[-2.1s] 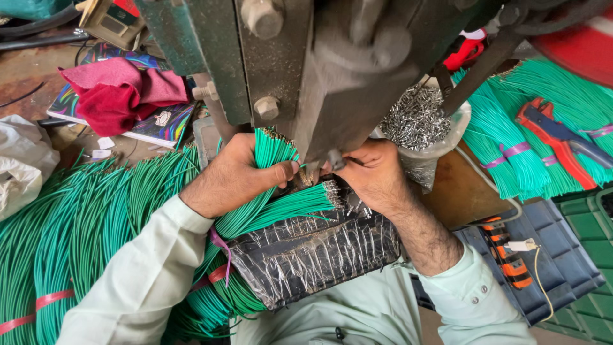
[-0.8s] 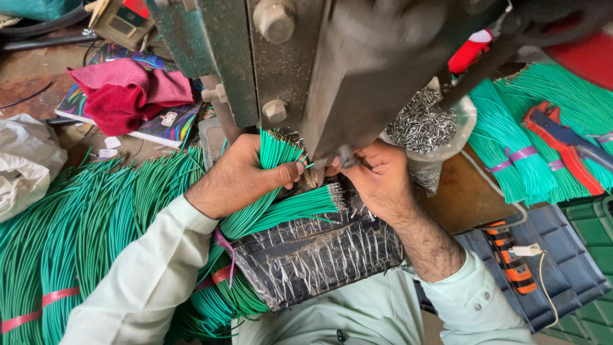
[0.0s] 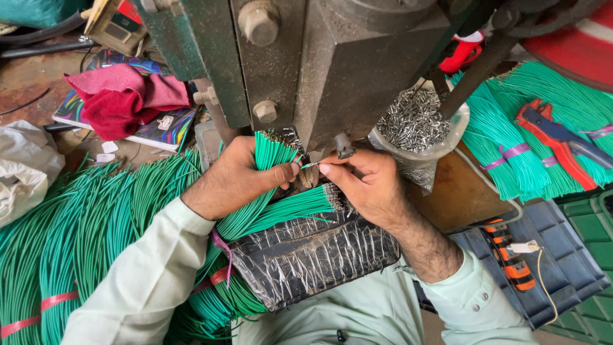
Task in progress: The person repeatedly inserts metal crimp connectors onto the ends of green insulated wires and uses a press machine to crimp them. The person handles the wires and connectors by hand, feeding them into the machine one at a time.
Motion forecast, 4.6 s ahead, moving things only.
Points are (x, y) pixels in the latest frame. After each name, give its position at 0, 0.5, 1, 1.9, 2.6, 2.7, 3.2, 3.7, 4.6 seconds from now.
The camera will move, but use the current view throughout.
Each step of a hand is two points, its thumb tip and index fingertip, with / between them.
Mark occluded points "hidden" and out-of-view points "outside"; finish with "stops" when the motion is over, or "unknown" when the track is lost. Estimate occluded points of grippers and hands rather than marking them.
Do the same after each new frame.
right hand: (327, 172)/(323, 165) (366, 201)/(367, 193) (332, 166)/(330, 164) (362, 210)/(364, 201) (327, 168)/(328, 167) (325, 169)/(328, 169) (354, 190)/(349, 183) (363, 184)/(359, 178) (329, 174)/(325, 169)

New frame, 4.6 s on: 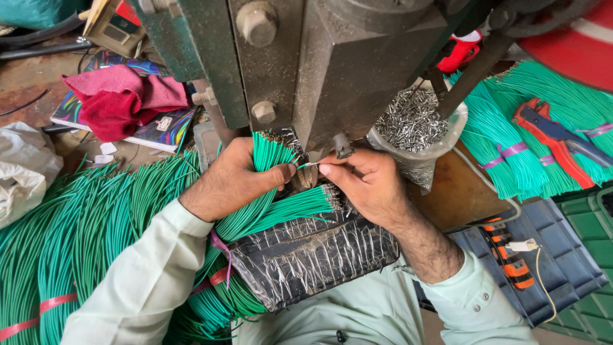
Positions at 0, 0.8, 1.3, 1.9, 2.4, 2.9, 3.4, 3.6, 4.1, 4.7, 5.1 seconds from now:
handful of metal crimp connectors: hidden hidden hidden hidden hidden hidden (405, 134) (425, 116) (365, 202) (351, 205) (351, 205)
left hand: (291, 172)/(288, 178) (292, 173)/(294, 172) (292, 171)/(290, 176) (294, 177)/(297, 174) (291, 174)/(292, 179) (293, 173)/(293, 178) (300, 182)/(302, 176) (299, 182)/(301, 175) (298, 179)/(298, 176) (294, 176)/(295, 178) (293, 172)/(292, 176)
right hand: (328, 172)/(324, 166) (335, 164)/(331, 158) (325, 167)/(323, 164) (352, 191)/(345, 183) (329, 165)/(328, 162) (332, 177)/(327, 171) (404, 143)/(400, 132) (421, 120)/(421, 112) (385, 205)/(373, 194) (363, 166)/(359, 156) (324, 165)/(324, 162)

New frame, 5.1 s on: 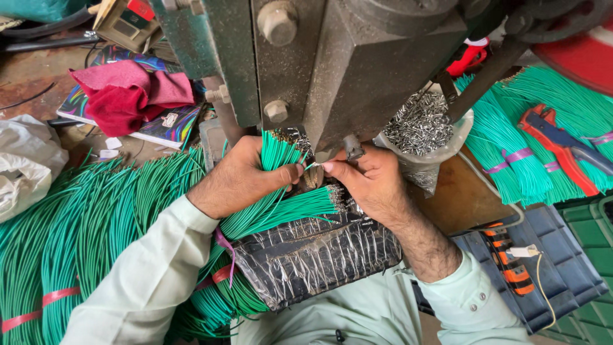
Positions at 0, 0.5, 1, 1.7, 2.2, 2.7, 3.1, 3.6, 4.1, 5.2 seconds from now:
right hand: (330, 165)/(330, 162) (336, 178)/(331, 168) (357, 174)/(354, 170) (331, 163)/(329, 162) (371, 196)/(367, 187) (343, 164)/(336, 159) (330, 165)/(331, 164) (359, 199)/(357, 190) (338, 168)/(332, 164) (351, 193)/(349, 186)

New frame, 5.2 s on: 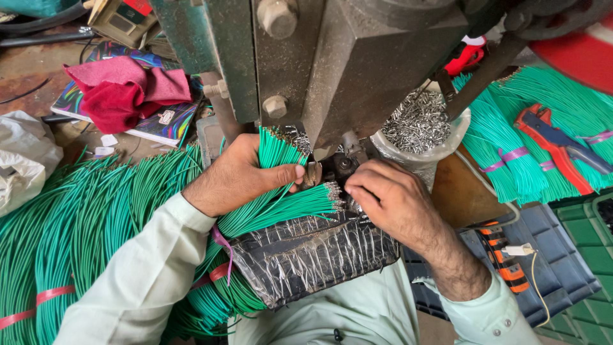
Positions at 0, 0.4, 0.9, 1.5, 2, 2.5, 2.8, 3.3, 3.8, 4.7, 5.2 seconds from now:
right hand: (352, 190)/(351, 183) (347, 164)/(342, 157) (333, 164)/(332, 163) (356, 202)/(363, 197) (336, 164)/(335, 161) (329, 165)/(328, 162) (350, 190)/(346, 183) (353, 167)/(346, 163) (331, 162)/(334, 164) (348, 164)/(342, 162) (333, 162)/(333, 163)

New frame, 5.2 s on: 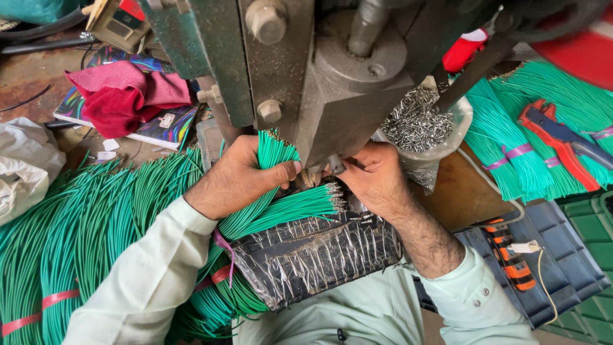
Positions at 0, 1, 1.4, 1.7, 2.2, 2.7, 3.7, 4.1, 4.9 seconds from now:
right hand: (329, 162)/(329, 163) (342, 165)/(335, 160) (331, 164)/(333, 165) (328, 163)/(330, 162) (368, 205)/(368, 196) (336, 165)/(332, 162) (361, 209)/(358, 199) (343, 164)/(336, 156) (355, 189)/(349, 180)

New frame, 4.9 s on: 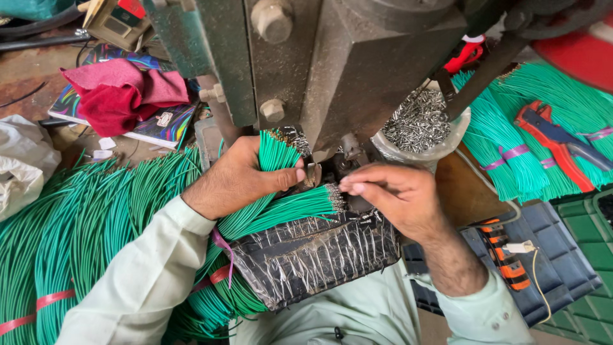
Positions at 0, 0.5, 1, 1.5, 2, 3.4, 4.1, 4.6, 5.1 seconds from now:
right hand: (356, 189)/(351, 180) (367, 169)/(363, 166) (328, 164)/(329, 163) (348, 186)/(341, 178) (353, 168)/(346, 162) (364, 179)/(358, 176) (331, 161)/(329, 160) (366, 205)/(361, 197) (345, 162)/(338, 157)

